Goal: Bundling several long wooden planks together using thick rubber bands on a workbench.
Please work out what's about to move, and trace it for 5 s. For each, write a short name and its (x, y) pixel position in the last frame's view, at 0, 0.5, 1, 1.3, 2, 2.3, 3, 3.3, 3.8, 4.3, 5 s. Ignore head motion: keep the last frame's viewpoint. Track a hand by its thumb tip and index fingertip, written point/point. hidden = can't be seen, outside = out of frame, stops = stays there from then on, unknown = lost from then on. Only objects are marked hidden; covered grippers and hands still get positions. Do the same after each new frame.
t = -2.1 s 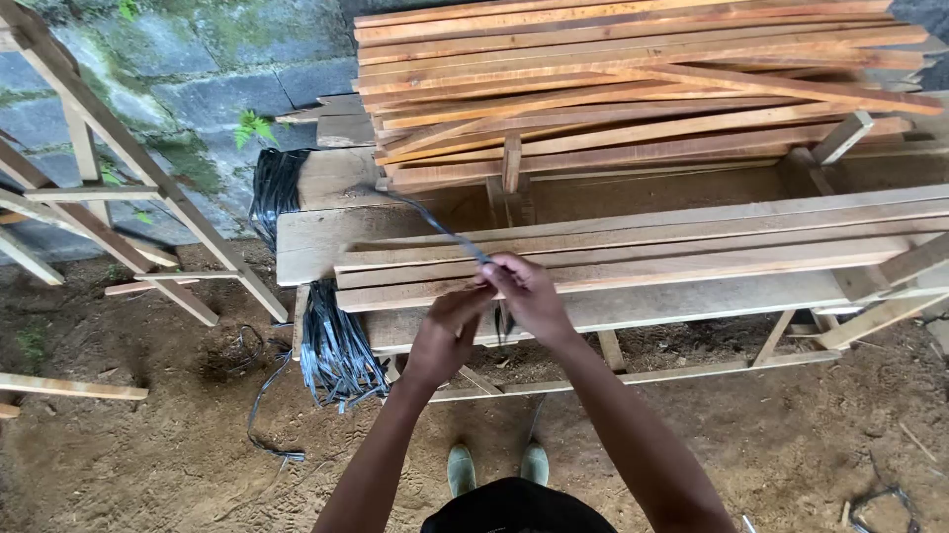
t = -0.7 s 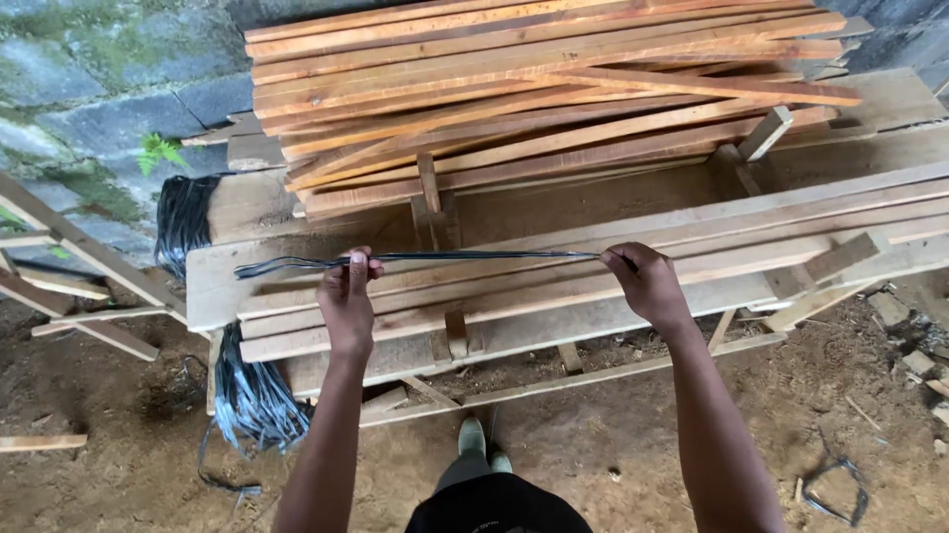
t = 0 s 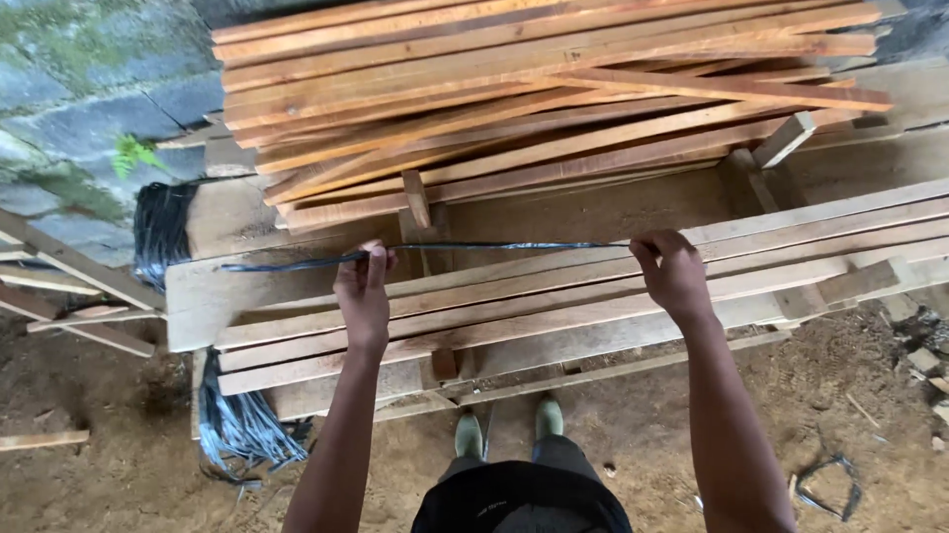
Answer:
black rubber strap: (482, 246) (566, 251) (600, 243) (637, 234) (594, 202) (574, 210) (586, 214) (591, 213) (541, 256) (550, 268) (504, 295)
left hand: (375, 251)/(379, 245) (534, 259)/(532, 257) (532, 260)/(532, 258) (511, 260)/(510, 256) (492, 319)/(495, 317) (532, 369)/(531, 360) (523, 346)/(511, 332) (531, 344)/(526, 341) (524, 355)/(526, 369) (524, 367)/(527, 359) (494, 266)/(495, 272)
right hand: (634, 246)/(637, 240) (569, 261)/(568, 231) (597, 249)/(596, 244) (617, 236)/(616, 229) (590, 205)/(588, 202) (576, 212)/(571, 212) (547, 242)/(534, 249) (552, 243)/(532, 237) (548, 262)/(548, 258) (566, 291)/(559, 298) (532, 252)/(530, 246)

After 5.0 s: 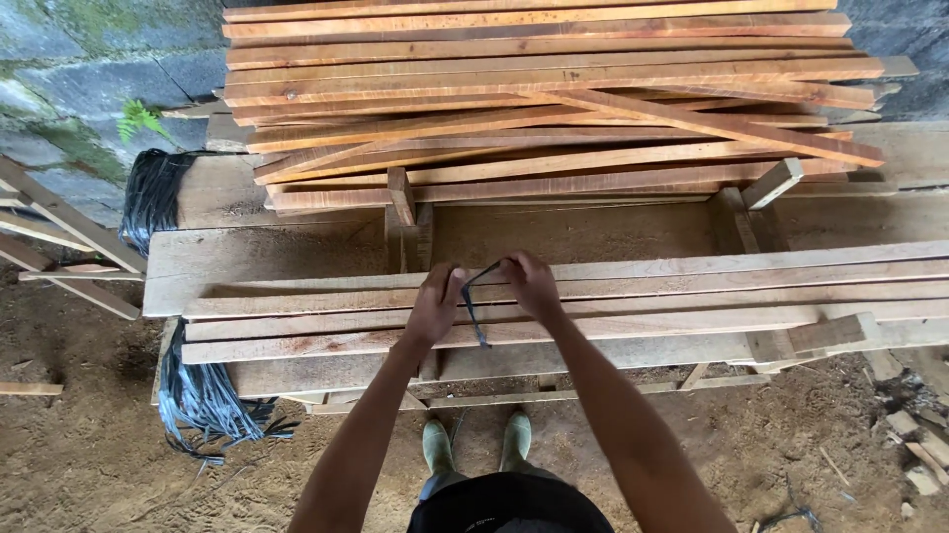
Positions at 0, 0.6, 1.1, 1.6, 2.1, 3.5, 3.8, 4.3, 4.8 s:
black rubber strap: (469, 301) (462, 303) (457, 304) (449, 307) (455, 302) (458, 303) (462, 305) (456, 313) (453, 323)
left hand: (459, 269)/(462, 276) (455, 279)/(456, 273) (453, 285)/(456, 276) (447, 278)/(436, 263) (458, 281)/(452, 277) (465, 283)/(465, 272) (470, 290)/(465, 276) (465, 284)/(467, 288) (469, 292)/(458, 281)
right hand: (503, 263)/(503, 258) (512, 257)/(512, 258) (503, 262)/(505, 255) (481, 243)/(484, 248) (490, 249)/(486, 252) (476, 271)/(471, 268) (479, 265)/(473, 260) (481, 271)/(478, 273) (474, 282)/(469, 278)

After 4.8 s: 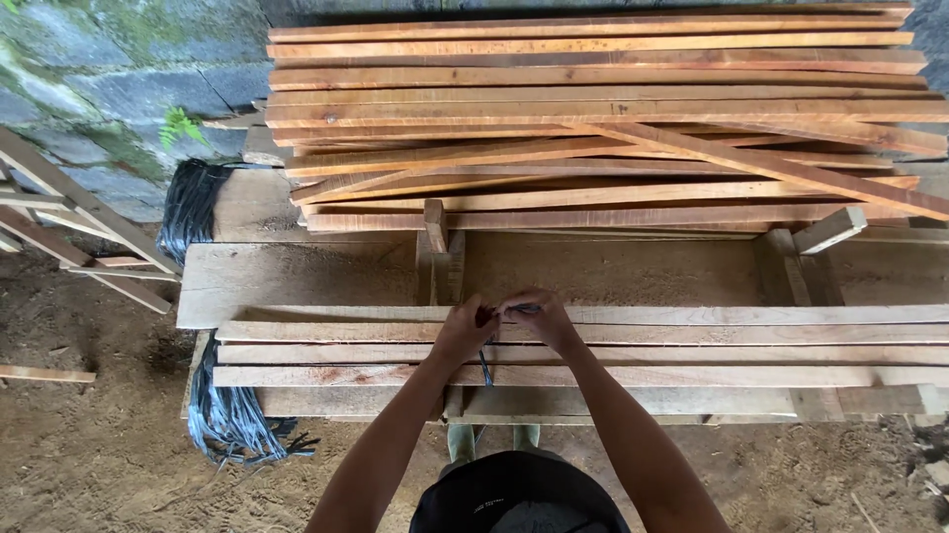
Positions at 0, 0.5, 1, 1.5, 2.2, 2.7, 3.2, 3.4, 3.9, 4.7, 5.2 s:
black rubber strap: (483, 355) (483, 349) (487, 335) stops
left hand: (500, 323)/(489, 310) (494, 312)/(485, 304) (486, 304)/(485, 294) (491, 304)/(490, 290) (471, 292)/(475, 291) (479, 303)/(481, 296) stops
right hand: (507, 314)/(501, 309) (502, 310)/(498, 299) (504, 301)/(498, 290) (504, 300)/(498, 291) (505, 285)/(503, 283) (496, 289)/(493, 291) (494, 287)/(493, 288) (493, 299)/(491, 294) (492, 286)/(496, 288) (491, 300)/(489, 298) (486, 289)/(506, 297)

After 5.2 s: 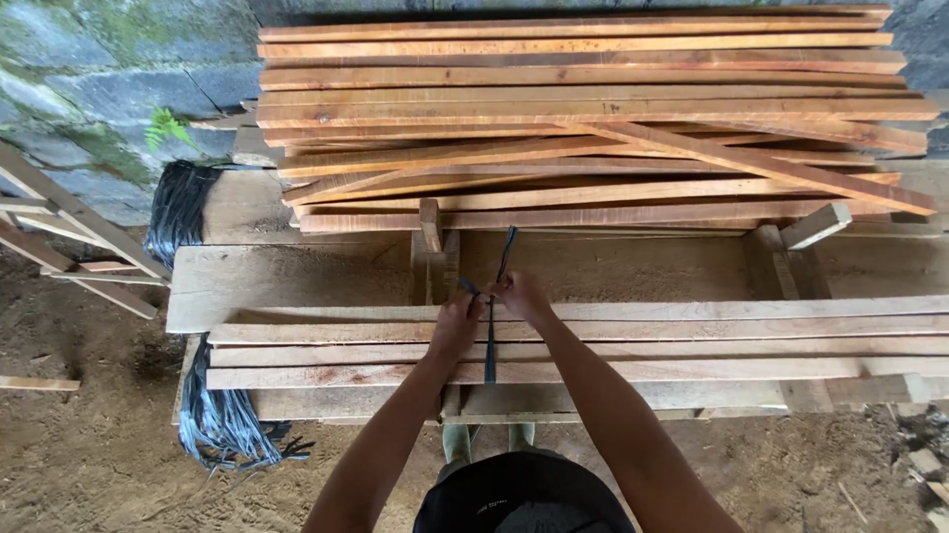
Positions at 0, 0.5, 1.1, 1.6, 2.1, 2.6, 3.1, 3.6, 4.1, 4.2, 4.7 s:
left hand: (481, 302)/(480, 299) (487, 301)/(485, 302) (489, 299)/(486, 300) (466, 304)/(482, 307) (472, 307)/(481, 321) (469, 306)/(481, 319) (474, 312)/(479, 323) (476, 319)/(482, 330) (471, 315)/(476, 326) (470, 317)/(477, 329) (479, 322)/(485, 318)
right hand: (487, 287)/(507, 295) (488, 289)/(503, 292) (490, 290)/(502, 296) (488, 281)/(501, 291) (489, 256)/(482, 274) (473, 259)/(471, 268) (476, 260)/(482, 268) (469, 255)/(471, 273) (462, 259)/(466, 274) (458, 256)/(466, 273) (476, 247)/(475, 267)

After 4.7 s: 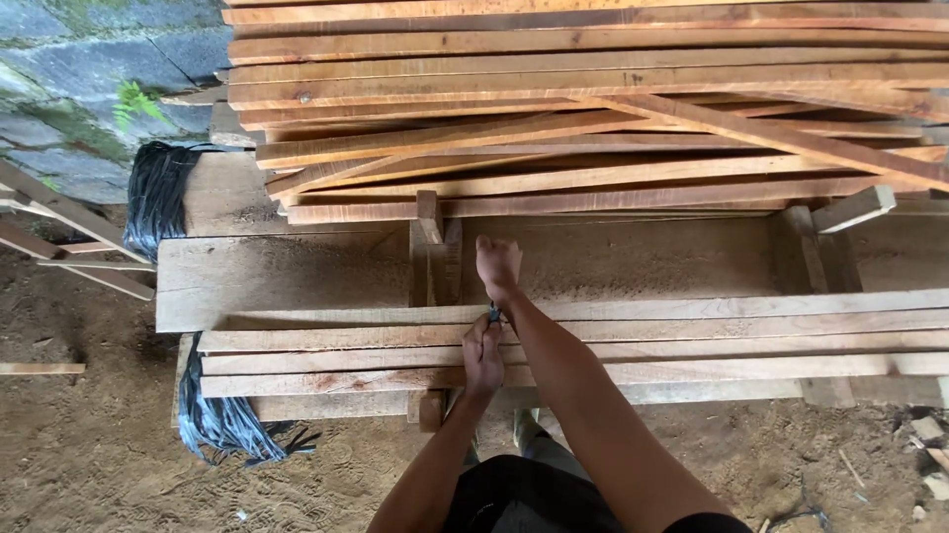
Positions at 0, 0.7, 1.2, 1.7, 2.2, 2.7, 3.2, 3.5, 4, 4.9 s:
left hand: (492, 323)/(497, 316) (480, 318)/(493, 327) (482, 321)/(494, 327) (493, 330)/(500, 338) (479, 320)/(492, 328) (485, 323)/(498, 330) (487, 323)/(497, 331) (483, 318)/(493, 326) stops
right hand: (485, 238)/(484, 258) (461, 254)/(475, 274) (476, 245)/(484, 260) (487, 247)/(488, 272) (472, 253)/(480, 258) (480, 245)/(481, 263) (481, 244)/(484, 268) (472, 244)/(478, 267) stops

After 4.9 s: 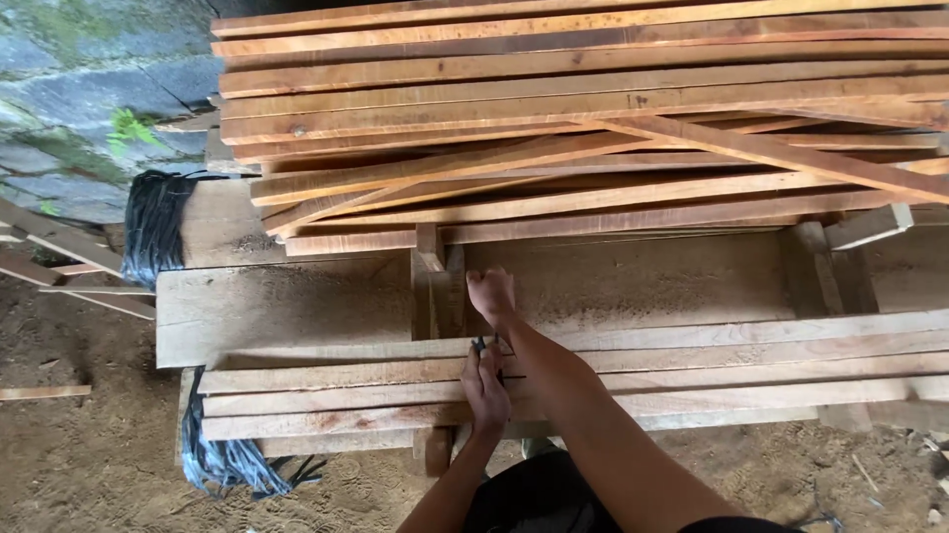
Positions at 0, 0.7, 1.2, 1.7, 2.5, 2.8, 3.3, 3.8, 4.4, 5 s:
black rubber strap: (497, 367) (490, 358) (497, 356) (489, 352) (501, 376) (494, 382) (501, 382) stops
left hand: (484, 349)/(501, 355) (490, 359)/(501, 365) (500, 361)/(503, 368) (489, 352)/(503, 356) (482, 331)/(494, 347) (475, 305)/(475, 328) (472, 299)/(477, 317) (482, 330)/(473, 340) (483, 329)/(488, 337) (499, 343)/(490, 327)
right hand: (475, 270)/(482, 287) (477, 275)/(483, 297) (478, 273)/(486, 291) (474, 276)/(482, 295) (508, 268)/(509, 289) (510, 325)/(509, 331) (503, 366)/(496, 354) (503, 372)/(503, 348) (512, 364)/(505, 364) (512, 326)/(515, 342)

